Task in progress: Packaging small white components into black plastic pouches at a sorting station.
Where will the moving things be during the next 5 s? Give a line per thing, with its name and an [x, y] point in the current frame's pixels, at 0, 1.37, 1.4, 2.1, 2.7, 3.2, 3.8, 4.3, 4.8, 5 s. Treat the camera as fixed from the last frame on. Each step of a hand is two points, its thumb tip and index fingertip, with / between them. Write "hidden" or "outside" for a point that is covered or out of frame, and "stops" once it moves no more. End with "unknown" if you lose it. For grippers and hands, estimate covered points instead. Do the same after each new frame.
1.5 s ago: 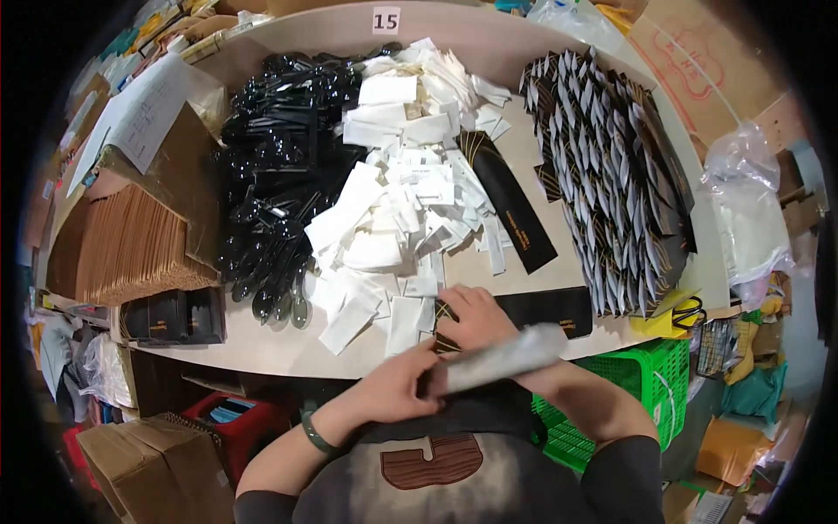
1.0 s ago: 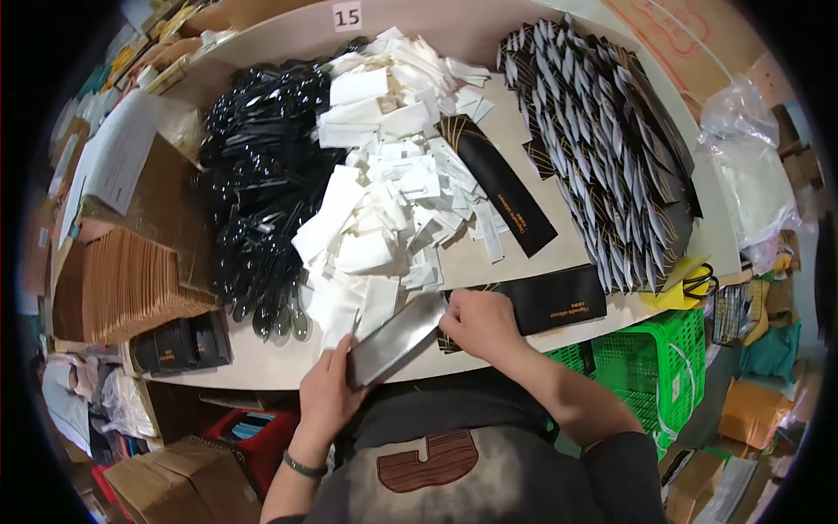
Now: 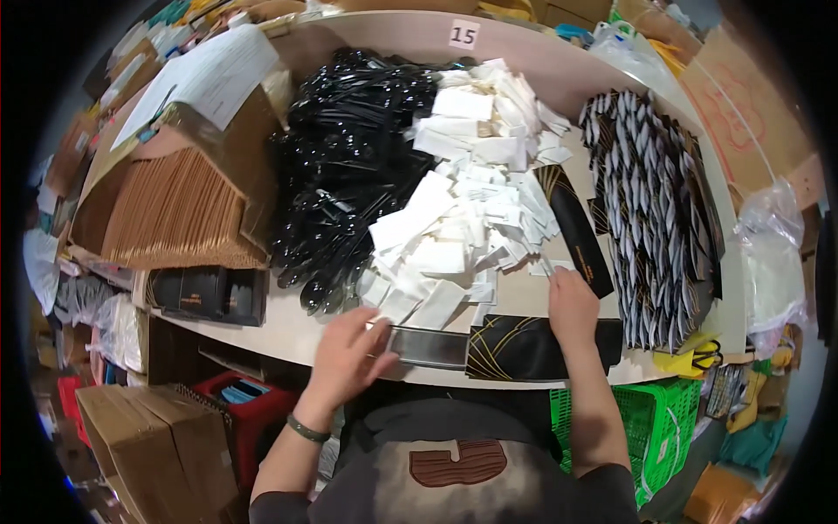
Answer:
shiny metal loading tray: [429, 347] [429, 347] [429, 347] [429, 347] [429, 347] [436, 353] [515, 360] [435, 344] [415, 352] [415, 352]
black pouch with gold lines: [534, 348] [534, 348] [534, 348] [534, 348] [534, 348] [545, 355] [576, 196] stops
black pouch with gold lines: hidden hidden hidden hidden hidden hidden [580, 343] [568, 343] [537, 354] [537, 354]
small white sachet: [550, 267] [554, 271] [554, 271] [554, 271] [554, 271] [554, 271] [554, 271] [554, 271] [548, 272] [540, 284]
left hand: [386, 354]/[380, 320] [391, 343]/[391, 340] [400, 346]/[402, 343] [188, 212]/[186, 208] [351, 343]/[351, 339] [437, 380]/[432, 331] [462, 409]/[481, 367] [394, 386]/[389, 346] [386, 351]/[384, 320] [331, 331]/[326, 311]
right hand: [552, 279]/[553, 279] [465, 366]/[470, 339] [470, 372]/[475, 342] [450, 372]/[437, 353] [457, 380]/[439, 362] [456, 380]/[460, 361] [506, 375]/[507, 336] [473, 347]/[487, 351] [551, 275]/[555, 263] [548, 291]/[554, 277]

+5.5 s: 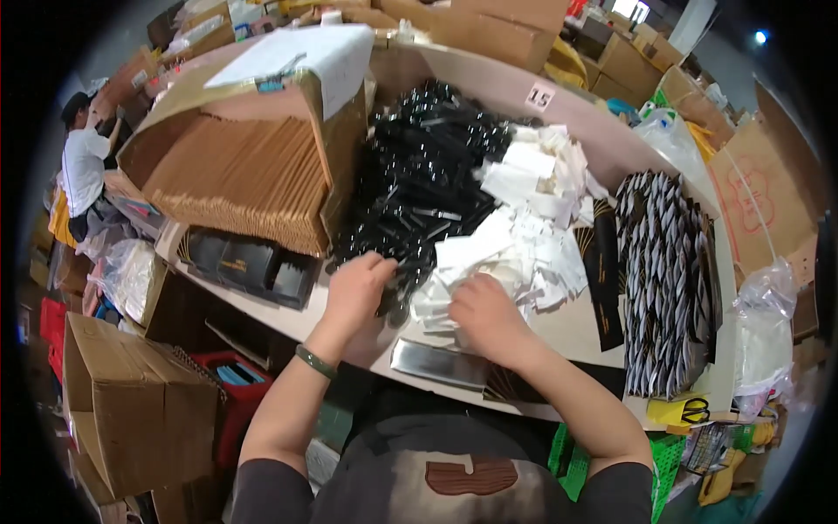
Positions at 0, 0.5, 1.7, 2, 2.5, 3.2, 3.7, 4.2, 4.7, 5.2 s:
shiny metal loading tray: [439, 364] [439, 364] [439, 364] [444, 364] [435, 367] [528, 375] [452, 375] [437, 355] stops
black pouch with gold lines: [563, 384] [563, 384] [563, 384] [566, 383] [553, 382] [589, 266] stops
black pouch with gold lines: hidden hidden hidden hidden hidden [590, 381] [566, 380] [564, 372] stops
pair of wooden chopsticks: hidden hidden [422, 356] [447, 352] hidden hidden hidden hidden hidden hidden
folded white napkin: hidden [456, 373] [449, 356] [453, 363] hidden hidden hidden hidden hidden hidden
folded white napkin: hidden hidden hidden hidden hidden hidden hidden hidden [452, 317] [429, 352]
small white sachet: hidden hidden hidden hidden hidden hidden hidden [518, 290] [479, 319] [440, 346]
left hand: [387, 276]/[393, 268] [430, 367]/[441, 359] [364, 342]/[368, 339] [429, 355]/[417, 338] [411, 364]/[424, 343] [465, 403]/[465, 379] [416, 392]/[434, 353] [368, 309]/[374, 293] [403, 233]/[404, 226] [425, 277]/[466, 251]
right hand: [456, 321]/[453, 315] [481, 381]/[480, 359] [488, 399]/[476, 378] [475, 398]/[481, 371] [465, 390]/[467, 371] [509, 382]/[524, 370] [476, 374]/[485, 375] [533, 294]/[536, 292] [468, 340]/[472, 337] [466, 357]/[462, 338]

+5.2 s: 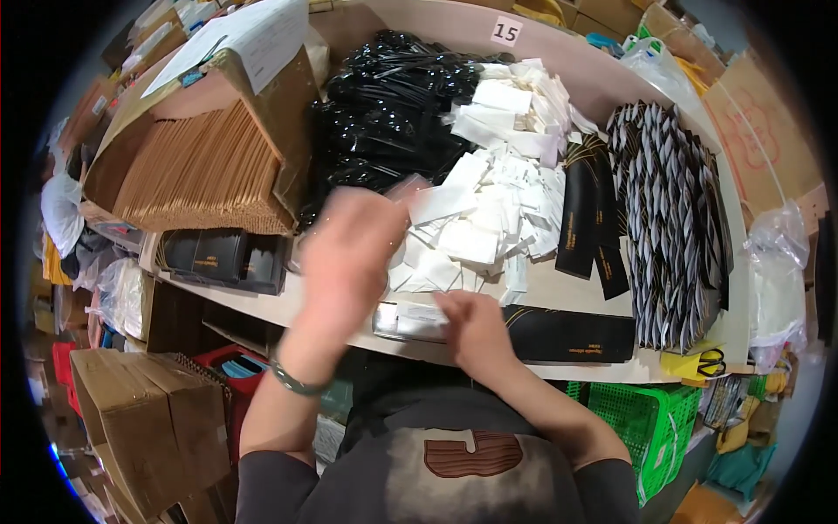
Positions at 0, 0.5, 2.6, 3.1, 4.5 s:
shiny metal loading tray: [409, 326] [409, 326] [409, 326] [409, 326] [439, 345]
black pouch with gold lines: [560, 335] [560, 335] [560, 335] [561, 348] [567, 200]
dark plastic spoon: [393, 199] [404, 316] [423, 335] hidden hidden
left hand: [382, 243]/[421, 206] [310, 198]/[309, 185] [326, 312]/[330, 308] [469, 359]/[461, 317] [404, 368]/[422, 321]
right hand: [453, 320]/[446, 301] [453, 341]/[445, 319] [488, 354]/[464, 338] [473, 362]/[472, 333] [469, 339]/[482, 341]

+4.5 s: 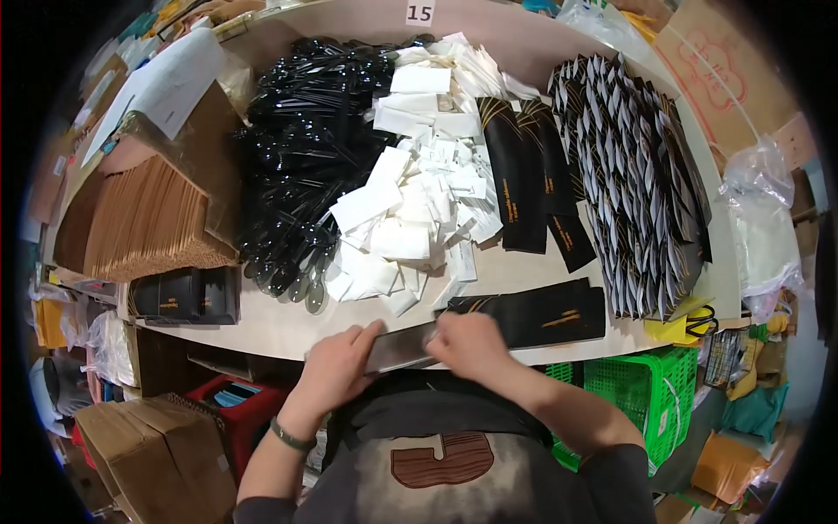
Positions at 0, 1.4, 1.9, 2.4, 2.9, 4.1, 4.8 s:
shiny metal loading tray: [399, 347] [364, 342] [364, 342] [364, 342] [364, 342] [342, 282] [412, 308]
black pouch with gold lines: [524, 316] [543, 184] stops
black pouch with gold lines: hidden hidden hidden hidden hidden [519, 322] [539, 313]
dark plastic spoon: hidden [299, 252] [363, 323] [369, 353] [369, 353] hidden hidden
small white sachet: hidden [460, 286] [460, 286] [460, 286] [460, 286] [460, 286] [438, 291]
left hand: [372, 374]/[380, 325] [296, 252]/[264, 226] [185, 238]/[170, 226] [154, 222]/[153, 214] [332, 350]/[326, 346] [328, 339]/[313, 323] [382, 358]/[365, 328]
right hand: [430, 336]/[446, 336] [400, 337]/[389, 309] [407, 343]/[393, 326] [423, 365]/[398, 347] [432, 368]/[411, 346] [472, 228]/[479, 219] [450, 324]/[474, 325]

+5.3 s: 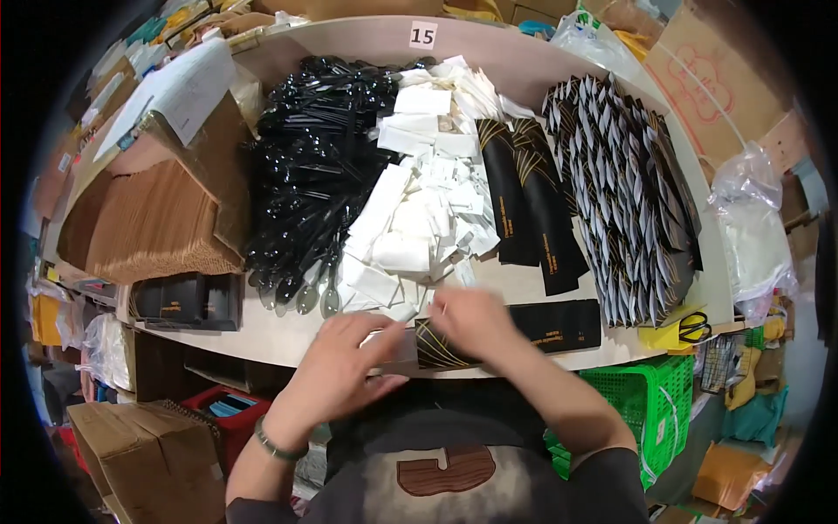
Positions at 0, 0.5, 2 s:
small white sachet: [426, 301] [419, 269] hidden
left hand: [392, 385]/[405, 336] [296, 448]/[291, 433] [352, 337]/[358, 325]
right hand: [432, 312]/[445, 306] [444, 272]/[446, 267] [402, 354]/[385, 332]

